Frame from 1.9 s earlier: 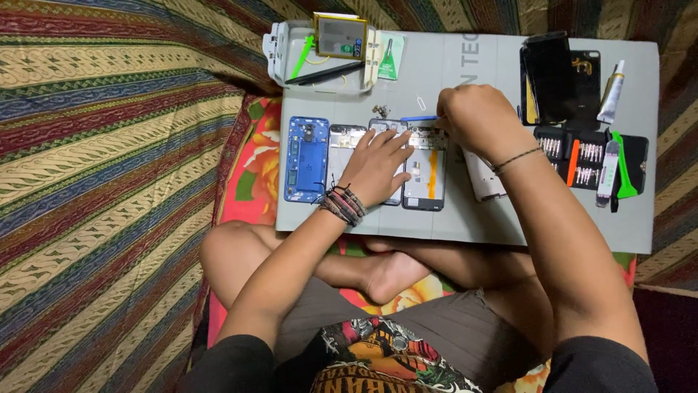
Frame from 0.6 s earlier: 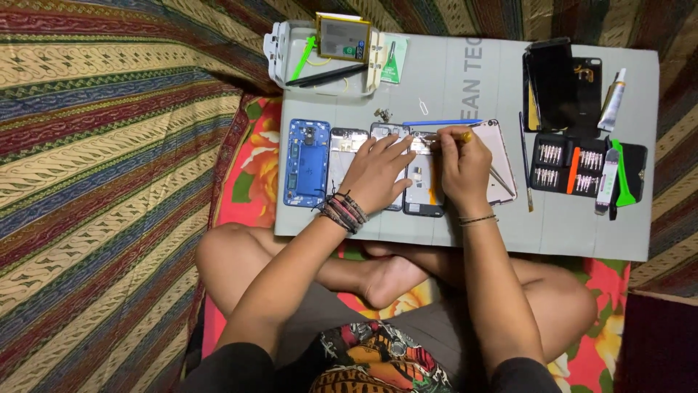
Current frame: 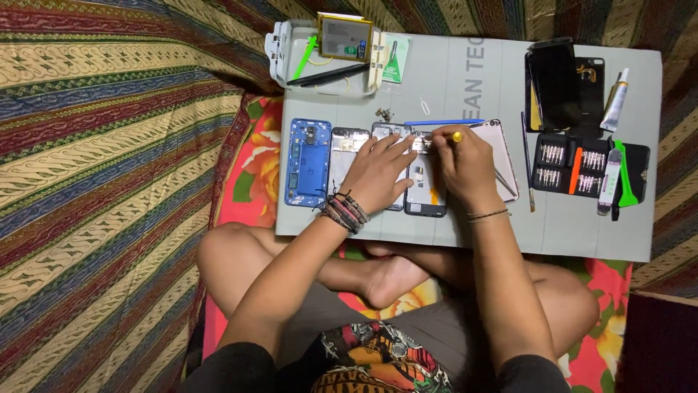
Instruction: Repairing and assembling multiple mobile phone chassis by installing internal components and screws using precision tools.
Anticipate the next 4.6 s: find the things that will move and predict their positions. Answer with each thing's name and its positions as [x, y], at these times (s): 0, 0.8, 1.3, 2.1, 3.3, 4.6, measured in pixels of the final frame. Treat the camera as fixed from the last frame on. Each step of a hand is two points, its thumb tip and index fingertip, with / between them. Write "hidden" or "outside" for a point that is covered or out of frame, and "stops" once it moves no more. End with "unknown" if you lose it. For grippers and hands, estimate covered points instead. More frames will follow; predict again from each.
yellow-handled precision screwdriver: [446, 138] [441, 119] [441, 126] [437, 123] [474, 151] [457, 153]
left hand: [412, 181]/[416, 154] [424, 135]/[428, 129] [421, 138]/[432, 131] [420, 136]/[431, 135] [415, 168]/[418, 144] [413, 169]/[415, 145]
right hand: [438, 137]/[436, 136] [426, 119]/[444, 127] [433, 127]/[439, 117] [434, 128]/[441, 124] [471, 153]/[468, 146] [457, 152]/[451, 146]

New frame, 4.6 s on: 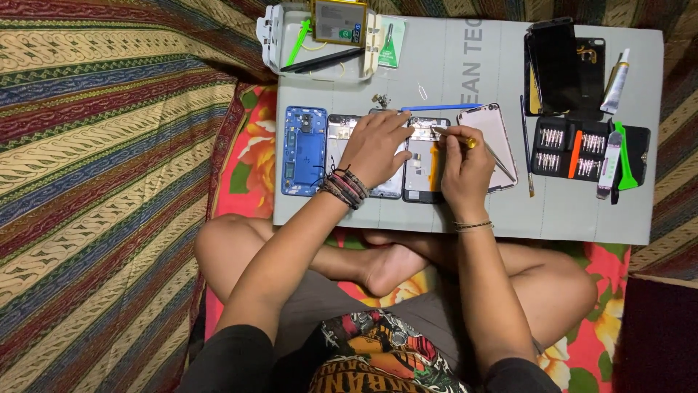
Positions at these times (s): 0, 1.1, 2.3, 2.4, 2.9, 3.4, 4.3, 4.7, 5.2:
yellow-handled precision screwdriver: [456, 136] [442, 110] [445, 109] [443, 109] [490, 129] [471, 159] [458, 156] [457, 156] [452, 138]
left hand: [411, 154]/[413, 129] [429, 127]/[437, 119] [428, 125]/[434, 118] [427, 125]/[432, 117] [413, 164]/[416, 139] [415, 172]/[416, 144] [419, 195]/[413, 143] stops
right hand: [455, 136]/[449, 130] [437, 112]/[449, 115] [442, 113]/[442, 114] [440, 112]/[443, 114] [491, 126]/[487, 122] [468, 160]/[473, 150] [459, 160]/[457, 149] [457, 160]/[456, 149] [451, 138]/[447, 129]

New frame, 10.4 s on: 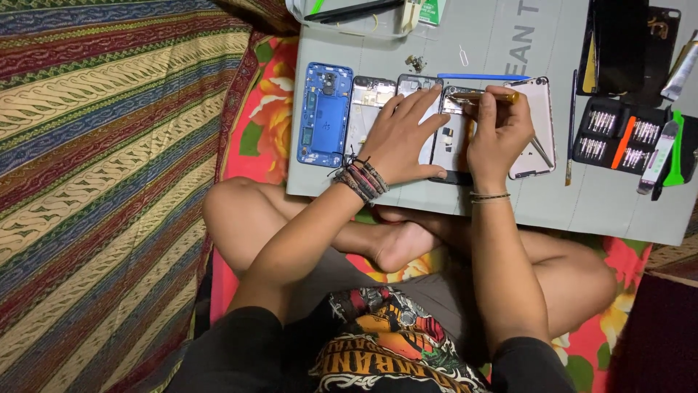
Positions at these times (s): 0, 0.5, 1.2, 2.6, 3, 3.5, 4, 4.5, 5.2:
right hand: [490, 93]/[486, 90] [493, 98]/[489, 91] [490, 98]/[488, 92] [500, 92]/[497, 84] [499, 91]/[495, 84] [499, 91]/[496, 84] [498, 92]/[495, 84] [489, 92]/[486, 85] [471, 101]/[475, 91]

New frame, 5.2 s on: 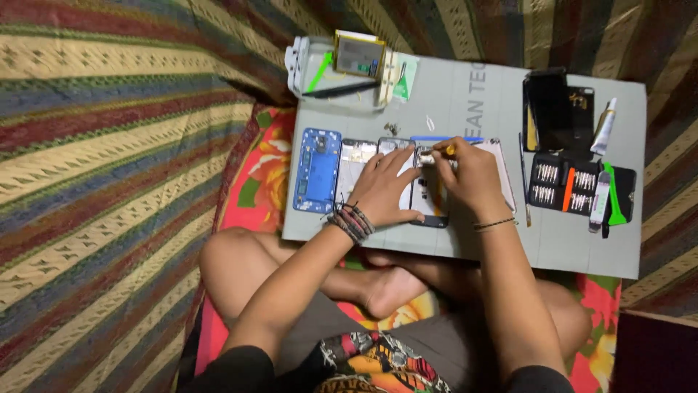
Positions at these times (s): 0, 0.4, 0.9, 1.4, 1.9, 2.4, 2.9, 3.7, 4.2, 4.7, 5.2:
yellow-handled precision screwdriver: [438, 152] [425, 141] [418, 149] [419, 143] [420, 145] hidden hidden hidden [486, 153] [458, 175] [442, 175]
left hand: [423, 216]/[419, 173] [425, 201]/[416, 168] [410, 165]/[412, 150] [410, 152]/[416, 139] [407, 149]/[415, 141] [407, 173]/[412, 158] [407, 175]/[406, 163] [404, 174]/[409, 161] [410, 176]/[412, 160] [422, 224]/[423, 199] [420, 225]/[421, 202]
right hand: [436, 157]/[439, 149] [429, 140]/[441, 139] [433, 141]/[440, 140] [438, 137]/[440, 132] [434, 145]/[438, 135] [433, 145]/[439, 140] [432, 146]/[439, 139] [432, 149]/[434, 141] [476, 153]/[484, 150] [461, 174]/[460, 171] [442, 172]/[442, 171]

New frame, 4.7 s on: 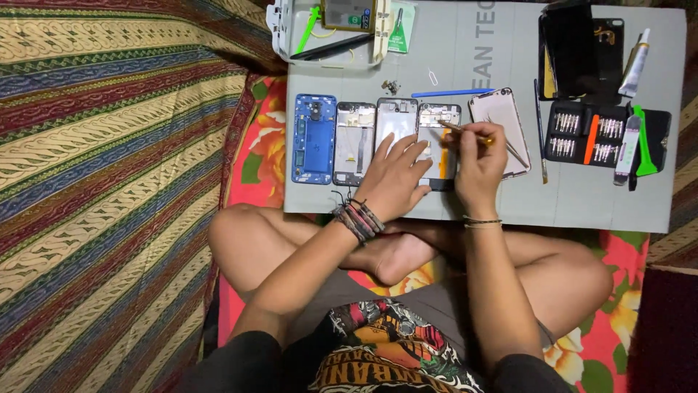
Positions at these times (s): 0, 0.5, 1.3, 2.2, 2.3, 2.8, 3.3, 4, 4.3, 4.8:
yellow-handled precision screwdriver: [466, 132] [448, 133] [434, 124] [475, 112] [469, 116] [464, 120] [447, 119] [460, 116] [440, 123] [468, 112]
right hand: [469, 131]/[468, 127] [449, 129]/[449, 129] [435, 122]/[443, 115] [471, 121]/[469, 108] [471, 120]/[471, 110] [465, 122]/[466, 117] [454, 121]/[463, 112] [471, 117]/[471, 110] [454, 117]/[458, 115] [477, 114]/[478, 105]

